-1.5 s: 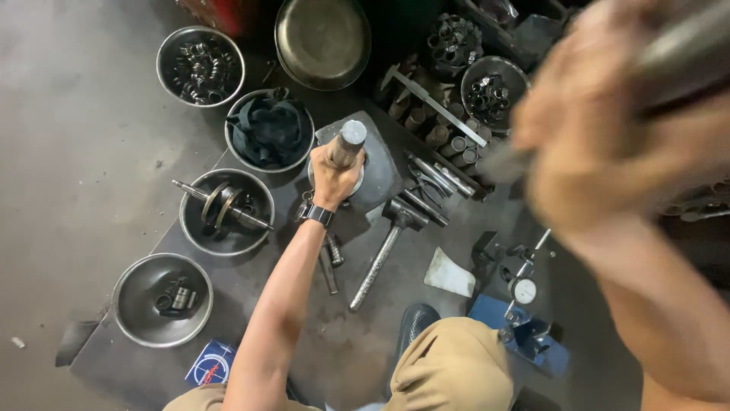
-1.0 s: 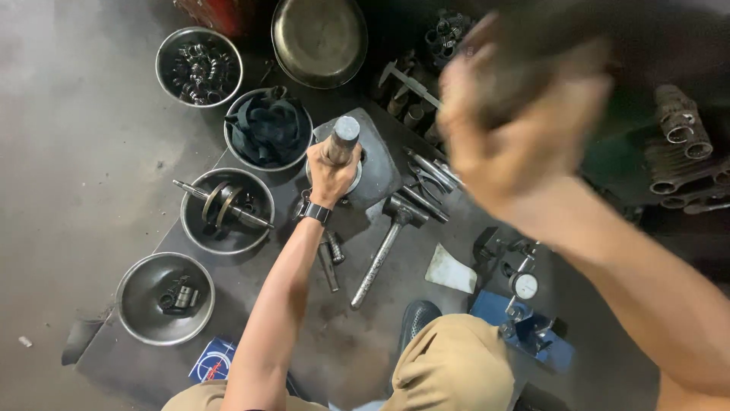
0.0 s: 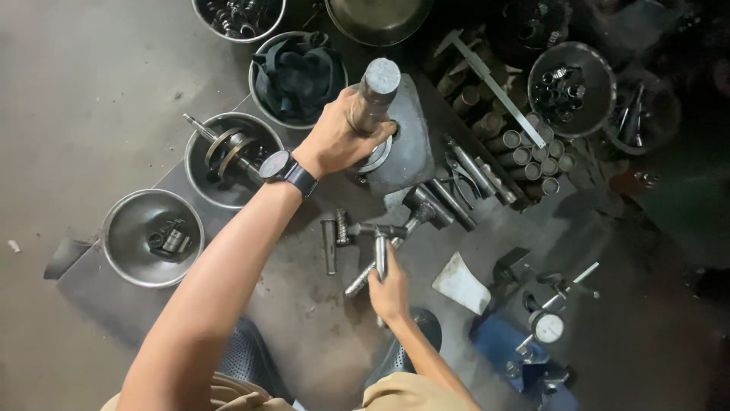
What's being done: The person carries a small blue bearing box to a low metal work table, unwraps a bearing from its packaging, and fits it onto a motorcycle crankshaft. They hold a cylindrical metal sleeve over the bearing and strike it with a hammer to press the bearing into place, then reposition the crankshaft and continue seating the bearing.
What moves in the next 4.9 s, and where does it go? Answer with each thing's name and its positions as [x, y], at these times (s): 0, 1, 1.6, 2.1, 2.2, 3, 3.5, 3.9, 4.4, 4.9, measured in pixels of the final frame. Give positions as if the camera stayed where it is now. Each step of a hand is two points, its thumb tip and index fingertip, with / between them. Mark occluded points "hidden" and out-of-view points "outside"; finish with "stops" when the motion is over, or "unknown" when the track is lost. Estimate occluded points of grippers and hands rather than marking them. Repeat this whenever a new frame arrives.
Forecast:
steel hammer: [381, 257] [365, 257] stops
long cylindrical metal sleeve: [370, 105] [386, 113] [394, 126] [484, 216] [447, 244] [395, 259] [391, 249] stops
crankshaft with ball bearing: [365, 146] [365, 146] [364, 152] [361, 150] [359, 145] [230, 186] [171, 255] [170, 317] [154, 332] [3, 400]
small toothed steel gear: [156, 241] [156, 241] [156, 241] [156, 241] [156, 241] [156, 241] [156, 241] [156, 241] [156, 241] [170, 256]
left hand: [392, 131]/[385, 105] [323, 111]/[322, 126] [345, 125]/[345, 149] [336, 127]/[337, 145] [331, 126]/[336, 142] [221, 188]/[243, 172] [163, 241]/[206, 225] [196, 297]/[218, 253] [197, 271]/[249, 242] outside/[64, 351]
right hand: [374, 268]/[387, 239] [355, 120]/[380, 104] [357, 141]/[376, 124] [481, 203]/[466, 204] [443, 233]/[433, 241] [390, 247]/[402, 260] [257, 264]/[267, 225] [285, 269]/[290, 224] [219, 272]/[235, 246] [157, 264]/[157, 245]

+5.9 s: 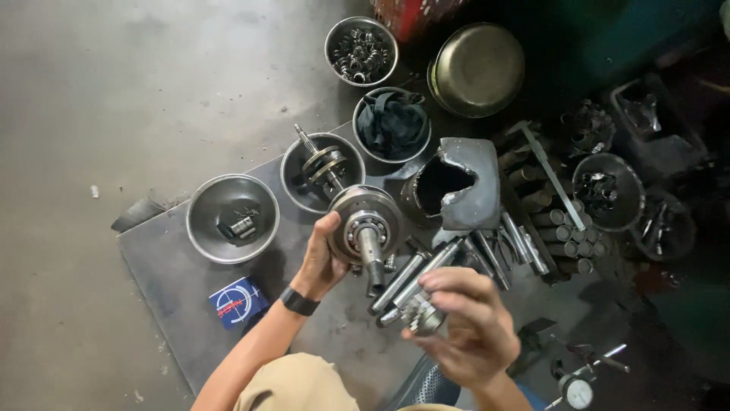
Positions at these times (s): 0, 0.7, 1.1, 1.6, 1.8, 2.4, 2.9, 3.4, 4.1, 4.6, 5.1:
crankshaft with ball bearing: [365, 224] [366, 240] [362, 241] [358, 240] [358, 239] [350, 236] [335, 235] [343, 236] [336, 235] [345, 239] [357, 249]
small toothed steel gear: [422, 314] [379, 281] [378, 287] [377, 282] [383, 281] [404, 269] [397, 265] [403, 268] [404, 271] [402, 274] [395, 276]
left hand: [333, 212]/[357, 197] [337, 236]/[364, 221] [334, 238]/[361, 227] [333, 240]/[357, 227] [336, 243]/[355, 231] [351, 252]/[346, 222] [351, 257]/[322, 211] [358, 261]/[333, 211] [351, 257]/[324, 211] [359, 264]/[334, 212] [369, 273]/[351, 221]
right hand: [399, 332]/[434, 289] [370, 304]/[390, 263] [365, 296]/[389, 271] [365, 293]/[382, 264] [360, 287]/[392, 266] [381, 276]/[404, 253] [439, 262]/[435, 239] [390, 284]/[397, 254] [390, 287]/[408, 253] [391, 282]/[399, 265] [392, 284]/[400, 276]

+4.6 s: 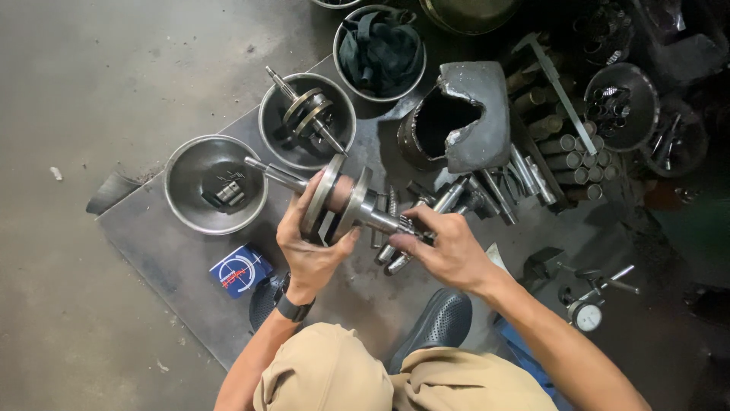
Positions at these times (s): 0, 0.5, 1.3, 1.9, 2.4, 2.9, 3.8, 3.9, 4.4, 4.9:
crankshaft with ball bearing: [336, 202] [352, 210] [349, 209] stops
small toothed steel gear: [404, 229] [397, 233] [360, 239] [359, 242] [359, 242] [356, 236] [354, 231] [354, 231] [357, 239] [358, 241]
left hand: [356, 227]/[320, 173] [368, 235]/[341, 180] [318, 204]/[346, 181] [326, 208]/[349, 186] [325, 209]/[351, 187] [323, 205]/[351, 185] [319, 200]/[346, 182] [318, 201]/[346, 181] [322, 208]/[346, 186] [322, 211]/[344, 190]
right hand: [393, 241]/[400, 220] [395, 243]/[402, 232] [357, 262]/[373, 231] [356, 259]/[370, 235] [354, 260]/[369, 235] [351, 256]/[366, 230] [349, 253]/[362, 222] [349, 253]/[362, 223] [365, 260]/[371, 235] [363, 261]/[373, 239]

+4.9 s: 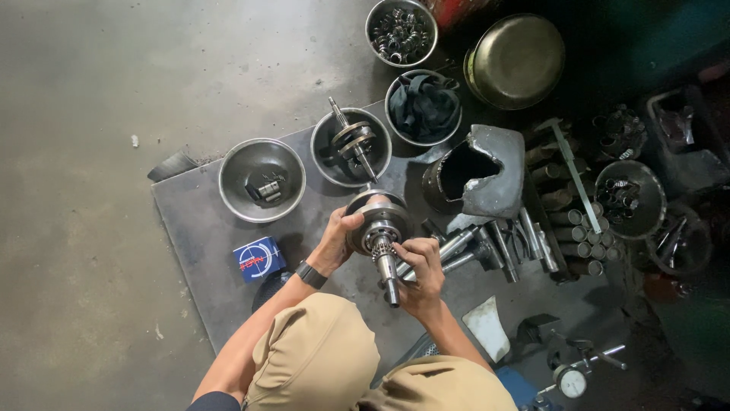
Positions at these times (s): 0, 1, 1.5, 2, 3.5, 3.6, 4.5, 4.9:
right hand: [381, 267]/[395, 247] [381, 263]/[396, 243] [383, 261]/[395, 236] [378, 256]/[394, 234] [374, 251]/[393, 213] [373, 251]/[393, 213] [371, 255]/[395, 232] [373, 256]/[393, 237]

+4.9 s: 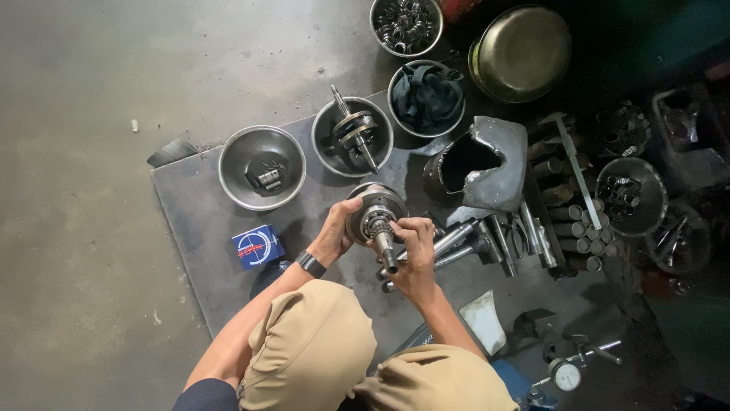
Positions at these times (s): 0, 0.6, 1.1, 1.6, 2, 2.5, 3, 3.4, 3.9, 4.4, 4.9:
crankshaft with ball bearing: [376, 213] [376, 214] [375, 212] [312, 128] [215, 87] [217, 92] [227, 98] [236, 103] [245, 110] [301, 147] [307, 153]
small toothed steel gear: [380, 229] [380, 231] [381, 233] [326, 161] [236, 117] [236, 118] [245, 122] [255, 126] [263, 136] [319, 180] [316, 182]
left hand: [356, 199]/[378, 192] [357, 200]/[380, 198] [358, 199]/[380, 189] [279, 117]/[307, 99] [166, 70]/[211, 53] [166, 72]/[217, 64] [178, 79]/[228, 68] [189, 84]/[238, 68] [200, 97]/[248, 85] [255, 132]/[301, 112] [275, 140]/[315, 119]
right hand: [371, 246]/[391, 226] [371, 247]/[392, 228] [369, 258]/[417, 200] [325, 169]/[342, 81] [238, 135]/[222, 10] [232, 148]/[216, 18] [241, 157]/[225, 24] [261, 151]/[239, 31] [267, 164]/[248, 46] [314, 211]/[335, 144] [314, 208]/[322, 163]

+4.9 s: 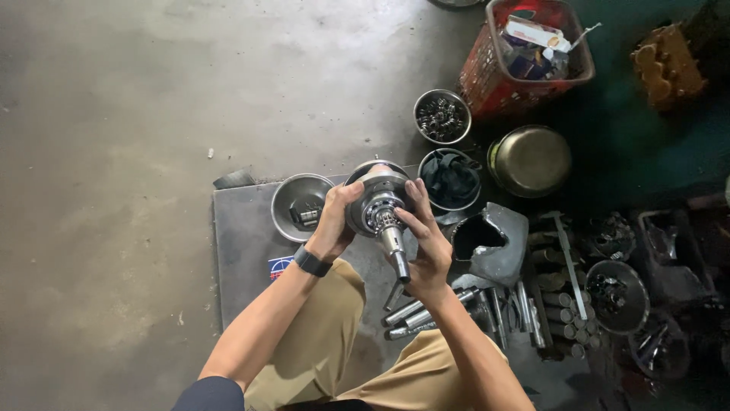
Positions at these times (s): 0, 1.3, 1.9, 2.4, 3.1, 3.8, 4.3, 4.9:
crankshaft with ball bearing: [379, 199] [376, 202] [375, 201] [375, 202] [403, 227] [433, 246] [447, 227] [449, 231]
small toothed steel gear: [386, 220] [381, 217] [381, 216] [380, 217] [402, 229] [423, 243] [436, 221] [438, 225]
left hand: [357, 184]/[384, 175] [352, 181]/[378, 172] [352, 179]/[377, 172] [351, 179]/[377, 172] [399, 187]/[419, 202] [411, 219]/[422, 233] [421, 208]/[431, 210] [435, 209]/[445, 216]
right hand: [377, 239]/[395, 208] [376, 234]/[388, 204] [375, 235]/[388, 204] [373, 236]/[387, 204] [429, 221]/[421, 226] [451, 257]/[447, 261] [457, 250]/[464, 244] [463, 264]/[467, 256]

